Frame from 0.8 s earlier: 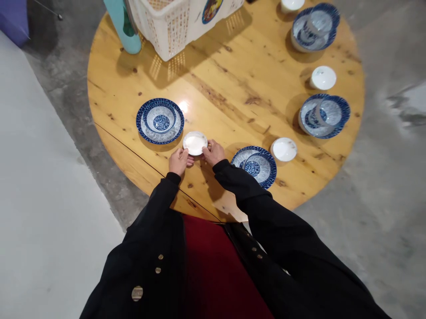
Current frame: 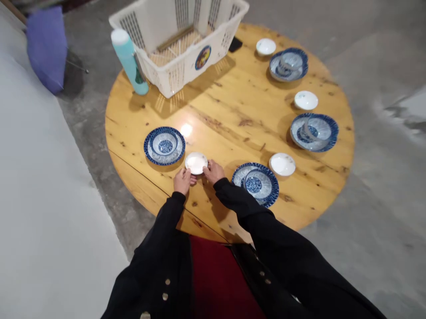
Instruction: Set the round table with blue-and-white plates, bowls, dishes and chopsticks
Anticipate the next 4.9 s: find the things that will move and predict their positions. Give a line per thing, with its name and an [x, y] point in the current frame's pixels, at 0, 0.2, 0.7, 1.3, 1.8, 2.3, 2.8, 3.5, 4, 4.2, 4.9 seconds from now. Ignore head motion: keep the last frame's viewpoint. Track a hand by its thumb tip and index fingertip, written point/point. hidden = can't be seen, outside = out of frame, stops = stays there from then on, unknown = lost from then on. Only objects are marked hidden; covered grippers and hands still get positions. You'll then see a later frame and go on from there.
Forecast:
small white dish: [306, 100] [306, 100] [306, 100] [306, 100] [306, 100] [306, 100] [306, 100] [306, 100] [306, 100] [306, 100] [309, 90]
left hand: [191, 167]/[191, 175] [190, 166]/[189, 175] [179, 194]/[177, 200] [208, 215]/[204, 216] [218, 242]/[216, 242] [293, 255]/[286, 255] [399, 276]/[391, 276] outside [401, 122]/[401, 126] [369, 93]/[368, 99] [320, 87]/[321, 93]
right hand: [205, 167]/[204, 164] [203, 166]/[202, 163] [208, 197]/[205, 194] [231, 221]/[225, 218] [245, 263]/[238, 255] [327, 280]/[310, 267] outside/[412, 292] outside outside outside outside/[411, 76]

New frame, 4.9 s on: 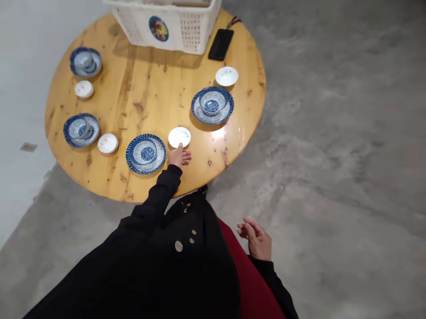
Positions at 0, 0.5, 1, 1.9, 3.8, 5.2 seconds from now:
left hand: [183, 142]/[186, 150] [182, 149]/[188, 152] [184, 152]/[189, 155] [181, 150]/[186, 155] [288, 74]/[286, 81] [240, 82]/[240, 96]
right hand: [247, 221]/[246, 220] [255, 186]/[256, 188] [261, 164]/[262, 166] [255, 159]/[256, 162] unknown

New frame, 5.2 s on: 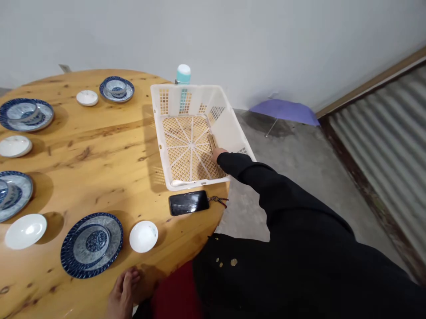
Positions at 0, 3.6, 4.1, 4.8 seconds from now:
bundle of wooden chopsticks: [214, 148] outside [101, 312] outside
left hand: [131, 270]/[134, 271] outside [116, 302]/[112, 310] outside/[97, 311]

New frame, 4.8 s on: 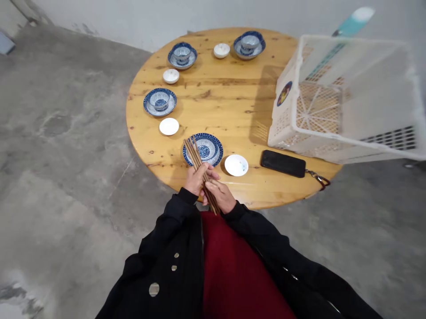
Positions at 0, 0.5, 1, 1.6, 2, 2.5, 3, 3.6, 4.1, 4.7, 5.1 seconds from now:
bundle of wooden chopsticks: [202, 175] [206, 168] [207, 165] [189, 169] [188, 172] [182, 172] [182, 171] [182, 171] [194, 166] [206, 178] [206, 184]
pair of wooden chopsticks: hidden hidden [218, 160] [228, 166] [229, 167] [248, 153] [239, 163] [238, 162] [239, 163] [239, 159] [241, 157]
left hand: [211, 161]/[212, 168] [215, 156]/[219, 155] [221, 165]/[224, 162] [200, 168]/[205, 161] [199, 171]/[204, 165] [192, 171]/[197, 165] [191, 170]/[197, 166] [193, 171]/[197, 167] [202, 168]/[206, 168] [214, 178]/[208, 172] [212, 183]/[208, 178]
right hand: [204, 183]/[204, 190] [215, 177]/[209, 178] [213, 176]/[209, 174] [219, 173]/[215, 174] [219, 174]/[215, 174] [235, 165]/[236, 168] [234, 172]/[238, 173] [236, 171]/[237, 173] [236, 171]/[236, 174] [236, 169]/[236, 172] [236, 168]/[237, 170]

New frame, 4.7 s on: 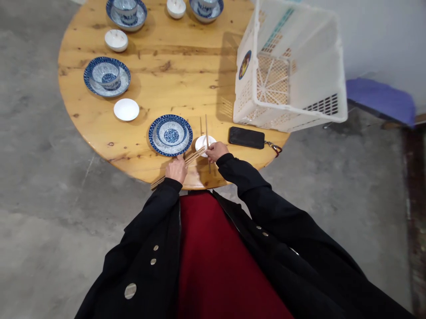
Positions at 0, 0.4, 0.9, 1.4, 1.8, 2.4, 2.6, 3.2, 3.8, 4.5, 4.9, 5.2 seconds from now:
bundle of wooden chopsticks: [178, 167] [178, 173] [194, 170] [185, 160] [177, 151] [190, 152] [191, 148] [172, 140] [183, 135] [175, 139] [162, 160] [163, 161]
pair of wooden chopsticks: [207, 142] [210, 139] [205, 138] [208, 143] [195, 150] [202, 153] [200, 151] [190, 151] [198, 142] [207, 142] stops
left hand: [186, 165]/[179, 160] [185, 171]/[180, 167] [190, 173]/[190, 170] [189, 162]/[190, 158] [194, 152]/[193, 145] [207, 160]/[201, 167] [207, 155]/[203, 163] [194, 133]/[193, 137] [199, 125]/[199, 129] [190, 128]/[188, 133] [175, 149]/[175, 150] [175, 151]/[177, 152]
right hand: [206, 153]/[206, 156] [206, 152]/[207, 153] [195, 156]/[199, 160] [196, 157]/[197, 159] [191, 164]/[189, 165] [193, 167]/[192, 169] [192, 166]/[191, 167] [184, 164]/[188, 165] [195, 160]/[198, 159] [201, 149]/[203, 154] stops

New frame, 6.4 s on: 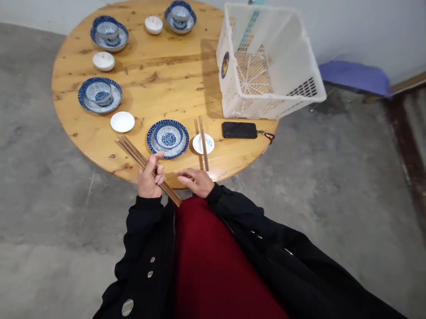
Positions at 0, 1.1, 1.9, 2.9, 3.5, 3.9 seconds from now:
bundle of wooden chopsticks: [150, 170] [161, 175] [163, 168] [30, 216] [22, 216] outside
pair of wooden chopsticks: hidden hidden [168, 160] [145, 154] [144, 150] [134, 151]
left hand: [157, 155]/[163, 156] [158, 155]/[172, 155] [174, 156]/[179, 151] [20, 203]/[53, 186] [12, 204]/[44, 190] outside/[21, 210]
right hand: [178, 179]/[179, 180] [172, 187]/[177, 188] [176, 180]/[176, 182] [136, 167]/[138, 167] [135, 164]/[138, 165] [124, 166]/[133, 166]

